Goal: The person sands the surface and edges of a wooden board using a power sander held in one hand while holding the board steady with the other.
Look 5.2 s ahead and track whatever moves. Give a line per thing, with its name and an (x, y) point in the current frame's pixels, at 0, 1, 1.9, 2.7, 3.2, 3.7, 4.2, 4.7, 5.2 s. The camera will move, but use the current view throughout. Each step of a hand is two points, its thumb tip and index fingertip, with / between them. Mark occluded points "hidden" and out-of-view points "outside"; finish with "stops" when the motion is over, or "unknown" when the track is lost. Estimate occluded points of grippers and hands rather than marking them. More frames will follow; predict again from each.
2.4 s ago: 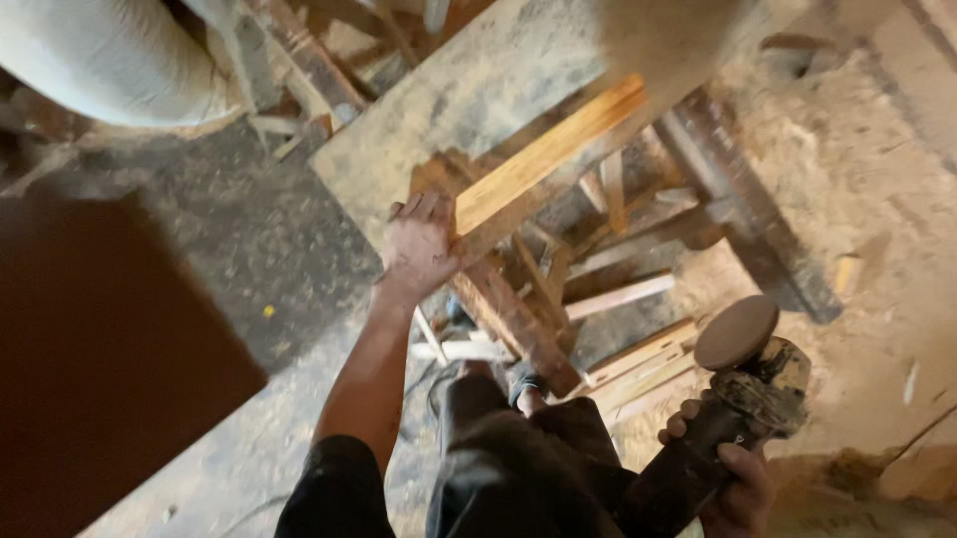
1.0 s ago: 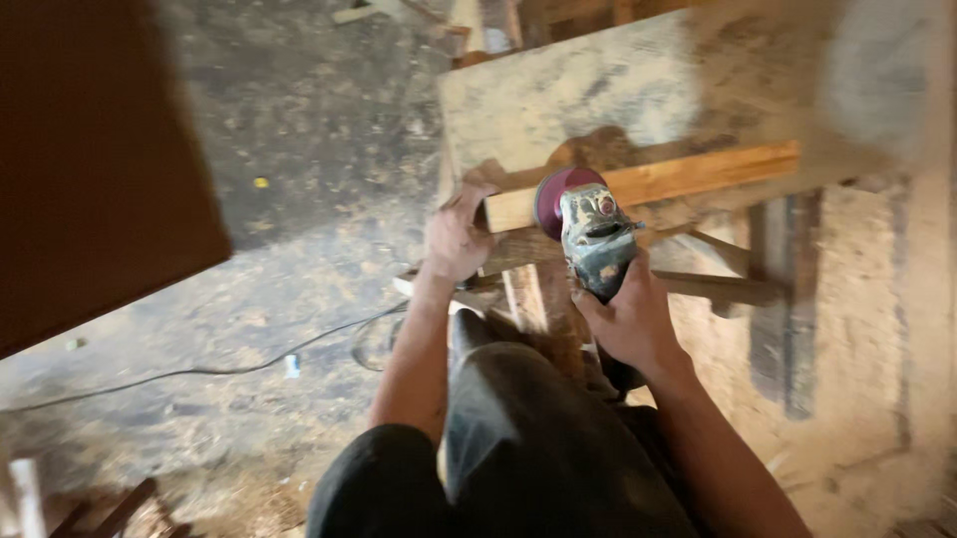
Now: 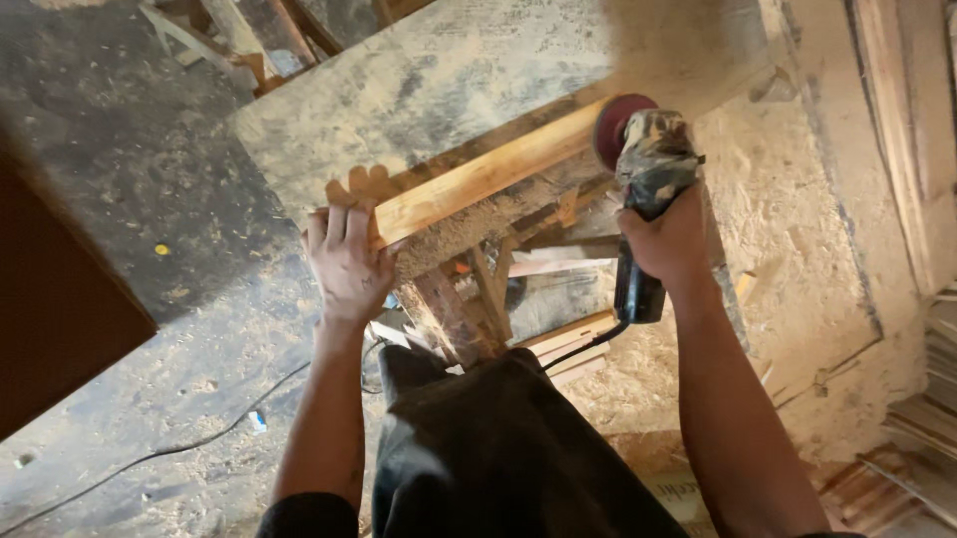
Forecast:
light wooden board: (505, 167) (497, 171) (484, 171) (491, 191) (491, 191) (485, 173) (494, 163) (490, 177) (500, 168)
corded power sander with maroon disc: (652, 191) (602, 177) (890, 423) (858, 383) (841, 361) (627, 244) (519, 223) (617, 191) (646, 173)
left hand: (389, 241)/(371, 200) (369, 246)/(364, 202) (352, 229)/(340, 206) (383, 433)/(391, 423) (193, 356)/(169, 354) (415, 264)/(353, 195) (402, 244)/(367, 206) (401, 254)/(361, 216) (397, 251)/(363, 210)
right hand: (626, 211)/(658, 174) (582, 205)/(631, 162) (762, 315)/(778, 258) (790, 344)/(804, 300) (775, 319)/(789, 281) (592, 277)/(612, 227) (513, 261)/(556, 197) (597, 229)/(646, 172) (622, 194)/(677, 154)

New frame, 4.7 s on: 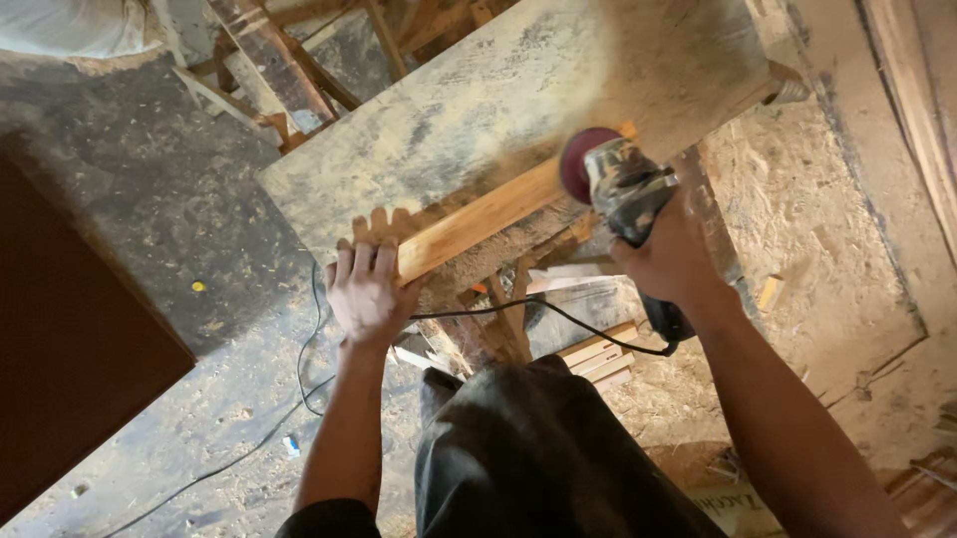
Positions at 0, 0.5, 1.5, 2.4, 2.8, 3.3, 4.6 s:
corded power sander with maroon disc: (637, 209) (665, 190) (664, 196) (606, 233) (564, 251) (620, 229) (529, 249)
left hand: (428, 277)/(390, 243) (426, 275)/(393, 239) (420, 271)/(390, 246) (413, 278)/(380, 256) stops
right hand: (619, 247)/(666, 190) (642, 213)/(696, 171) (642, 216)/(701, 178) (591, 262)/(656, 195) (557, 288)/(599, 235) (600, 259)/(650, 221) (524, 289)/(580, 219)

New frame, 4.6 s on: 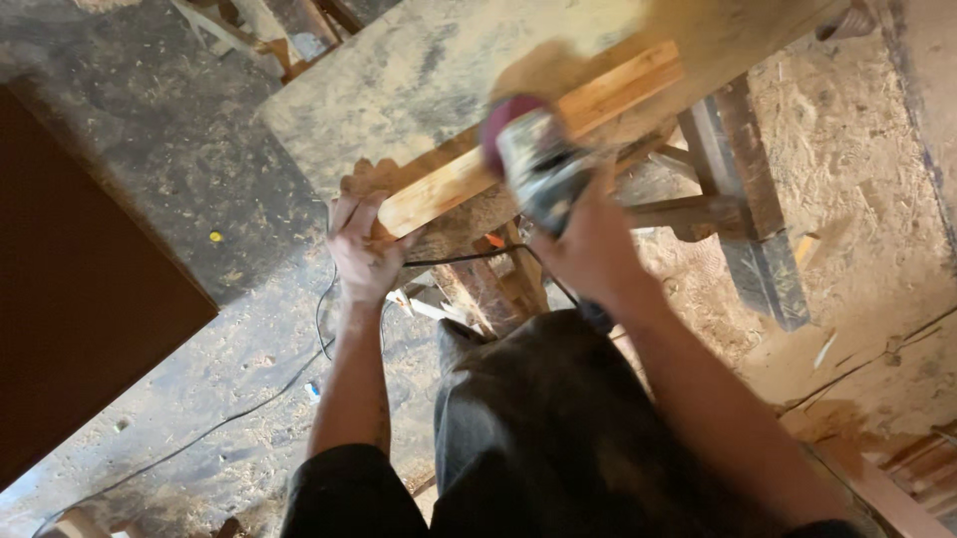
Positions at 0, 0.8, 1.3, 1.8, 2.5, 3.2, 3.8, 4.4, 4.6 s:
light wooden board: (526, 142) (515, 149) (533, 146) (518, 158) (533, 134) (542, 143) (438, 129) (539, 147) (539, 144)
corded power sander with maroon disc: (549, 188) (686, 135) (503, 215) (677, 147) (774, 223) (840, 244) (882, 244) (605, 190) (593, 188)
left hand: (420, 227)/(388, 193) (417, 226)/(384, 195) (415, 229)/(387, 201) (420, 231)/(386, 205) (541, 276)/(498, 249) (570, 142)/(566, 134) (465, 171)/(423, 124) (446, 220)/(409, 187) (442, 225)/(415, 186)
right hand: (542, 233)/(608, 155) (662, 163)/(718, 115) (493, 249)/(541, 179) (657, 188)/(732, 101) (768, 213)/(775, 194) (844, 276)/(829, 233) (902, 257)/(894, 209) (595, 225)/(634, 162) (590, 224)/(630, 160)

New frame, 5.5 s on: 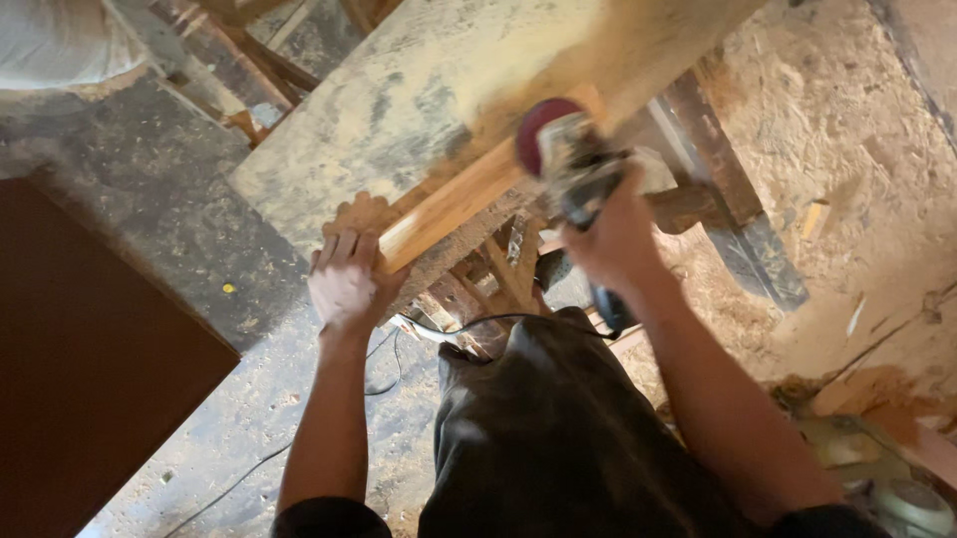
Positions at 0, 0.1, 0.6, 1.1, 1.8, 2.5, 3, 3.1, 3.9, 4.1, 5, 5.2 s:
corded power sander with maroon disc: (583, 191) (541, 212) (592, 167) (590, 170) (634, 182) (518, 208) (630, 140) (629, 130) (607, 174) (636, 146) (640, 163) (600, 181)
right hand: (567, 221)/(617, 161) (537, 254)/(575, 193) (585, 207)/(629, 129) (573, 199)/(629, 133) (617, 216)/(680, 140) (523, 258)/(563, 164) (609, 168)/(672, 102) (609, 161)/(675, 105) (596, 218)/(647, 145) (613, 176)/(671, 116) (619, 189)/(688, 131) (588, 215)/(642, 157)

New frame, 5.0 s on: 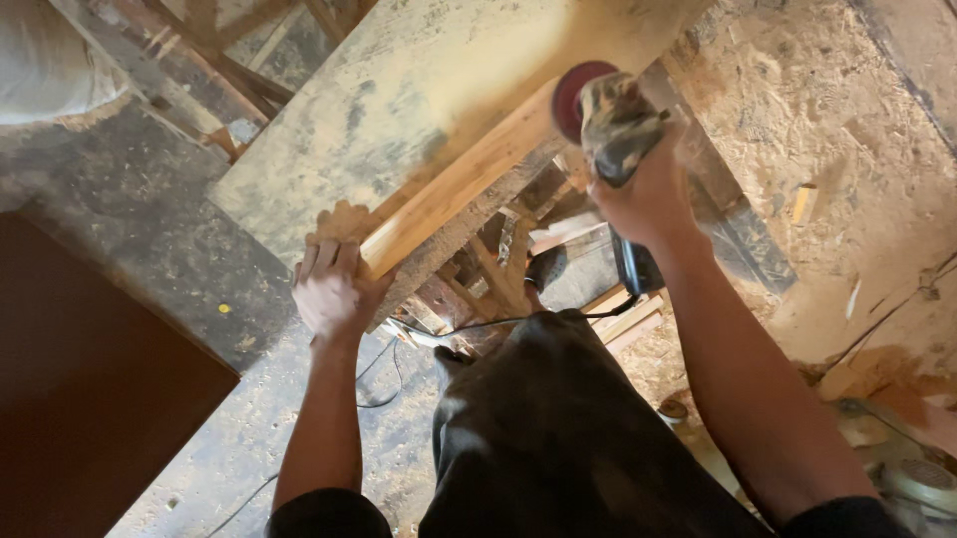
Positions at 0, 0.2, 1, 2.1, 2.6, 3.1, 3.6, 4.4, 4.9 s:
light wooden board: (476, 170) (475, 173) (476, 178) (503, 168) (482, 178) (477, 183) (470, 191) (478, 184) (484, 184)
corded power sander with maroon disc: (619, 152) (581, 172) (680, 178) (596, 249) (496, 260) (514, 235) (584, 188) (547, 184) (487, 269)
left hand: (400, 267)/(360, 250) (397, 269)/(358, 253) (374, 249)/(363, 237) (411, 233)/(395, 228) (385, 281)/(365, 254) (382, 279)/(362, 255) (386, 279)/(359, 259) (388, 275)/(363, 255) (398, 272)/(364, 257)
right hand: (599, 179)/(664, 117) (571, 207)/(621, 146) (652, 188)/(678, 150) (583, 279)/(585, 236) (494, 296)/(490, 247) (512, 274)/(541, 209) (572, 220)/(603, 149) (538, 226)/(578, 165) (491, 294)/(512, 236)

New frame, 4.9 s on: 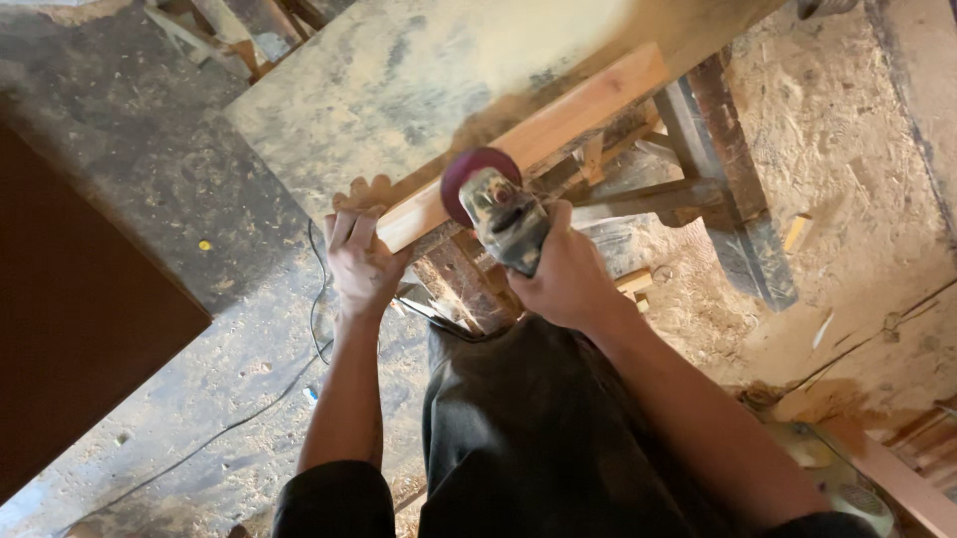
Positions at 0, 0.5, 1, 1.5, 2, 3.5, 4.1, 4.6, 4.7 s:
light wooden board: (520, 149) (511, 147) (513, 149) (509, 151) (507, 154) (513, 145) (510, 139) (498, 154) (498, 152)
corded power sander with maroon disc: (514, 236) (673, 160) (598, 166) (583, 209) (679, 144) (535, 183) (497, 207) (663, 138) (688, 126)
left hand: (414, 228)/(382, 206) (402, 225)/(384, 204) (408, 230)/(383, 209) (404, 230)/(378, 205) (406, 229)/(376, 209) (410, 233)/(378, 207) (380, 233)/(377, 198) (392, 237)/(373, 208) (399, 235)/(368, 212)
right hand: (515, 263)/(546, 206) (647, 188)/(707, 120) (578, 199)/(636, 127) (577, 246)/(610, 186) (652, 180)/(714, 127) (526, 220)/(573, 165) (498, 245)/(535, 190) (637, 170)/(707, 103) (661, 153)/(720, 117)

